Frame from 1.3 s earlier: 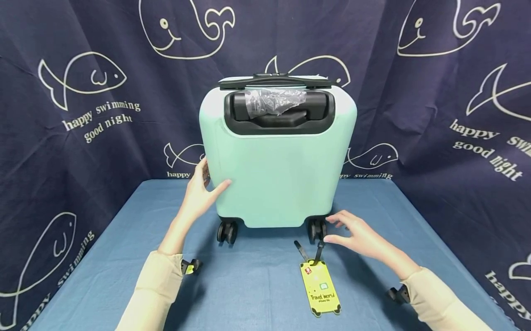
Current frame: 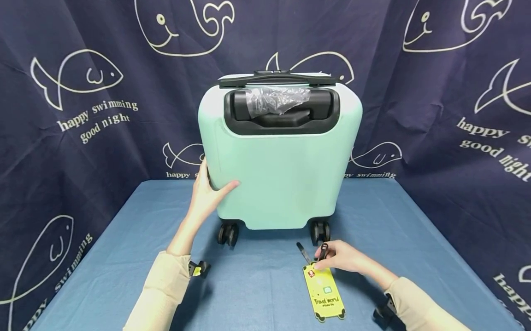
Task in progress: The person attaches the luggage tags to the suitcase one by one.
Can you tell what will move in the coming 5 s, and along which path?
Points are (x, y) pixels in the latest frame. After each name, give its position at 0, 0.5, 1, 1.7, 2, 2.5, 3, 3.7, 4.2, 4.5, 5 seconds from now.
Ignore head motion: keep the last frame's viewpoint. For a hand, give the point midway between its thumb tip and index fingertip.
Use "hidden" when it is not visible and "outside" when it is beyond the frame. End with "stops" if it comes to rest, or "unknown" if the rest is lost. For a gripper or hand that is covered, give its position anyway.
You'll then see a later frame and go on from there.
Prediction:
yellow luggage tag with black strap: (324, 291) (324, 291) (325, 291) (328, 276) (331, 267) (336, 246) (339, 222) (345, 188) (349, 160) (347, 144) (340, 123)
right hand: (321, 263) (320, 268) (321, 265) (328, 254) (332, 250) (339, 228) (345, 198) (353, 161) (357, 127) (355, 109) (340, 86)

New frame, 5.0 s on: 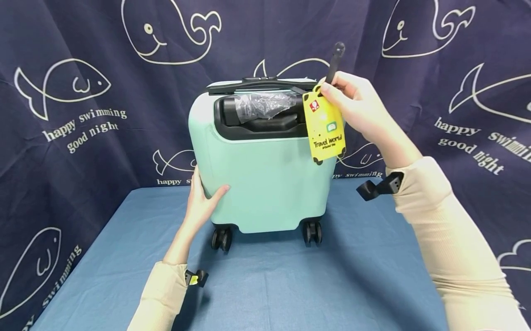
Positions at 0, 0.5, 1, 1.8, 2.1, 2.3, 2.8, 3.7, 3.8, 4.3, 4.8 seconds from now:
yellow luggage tag with black strap: (324, 125) (308, 115) (299, 114) (296, 107) (297, 105) (295, 102) (291, 99) stops
right hand: (324, 91) (304, 85) (296, 86) (288, 81) (286, 78) (283, 76) stops

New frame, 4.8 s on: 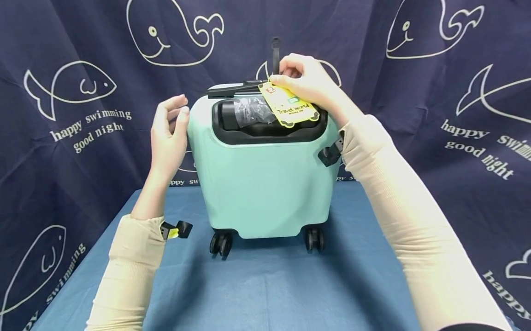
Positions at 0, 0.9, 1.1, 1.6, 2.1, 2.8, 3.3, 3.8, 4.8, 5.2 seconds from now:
left hand: (189, 103) (229, 68) (238, 65) (257, 66) (263, 78) (261, 70) (266, 75) (266, 77) (261, 66) (260, 68)

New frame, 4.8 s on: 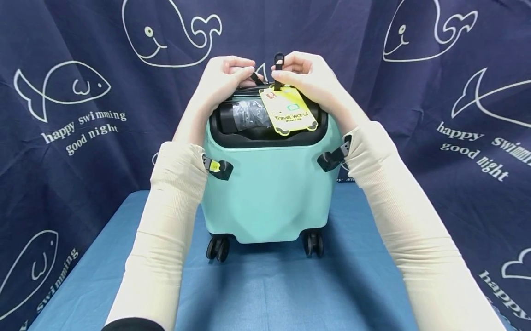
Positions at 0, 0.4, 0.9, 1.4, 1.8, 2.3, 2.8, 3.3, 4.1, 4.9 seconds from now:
left hand: (260, 67) (259, 69) (260, 62) (264, 78) (270, 72) (268, 75) (268, 76) (268, 78) (272, 76) (272, 78)
right hand: (280, 74) (280, 71) (281, 70) (283, 67) (285, 65) (283, 56) (281, 58) (281, 58) (277, 65) (276, 68)

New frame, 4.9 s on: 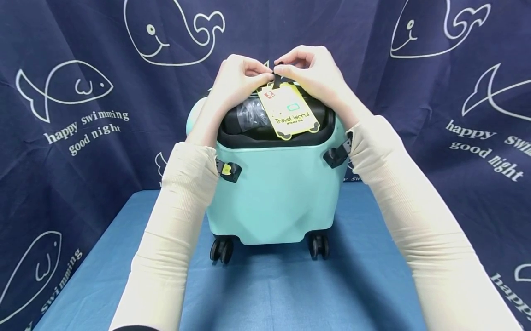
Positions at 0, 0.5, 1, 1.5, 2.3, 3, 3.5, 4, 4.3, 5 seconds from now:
yellow luggage tag with black strap: (288, 109) (288, 110) (288, 110) (286, 111) (285, 111) (278, 111) stops
right hand: (281, 65) (284, 65) (283, 64) (283, 65) (281, 68) (284, 67) (286, 66) (286, 64) (289, 58) (286, 65)

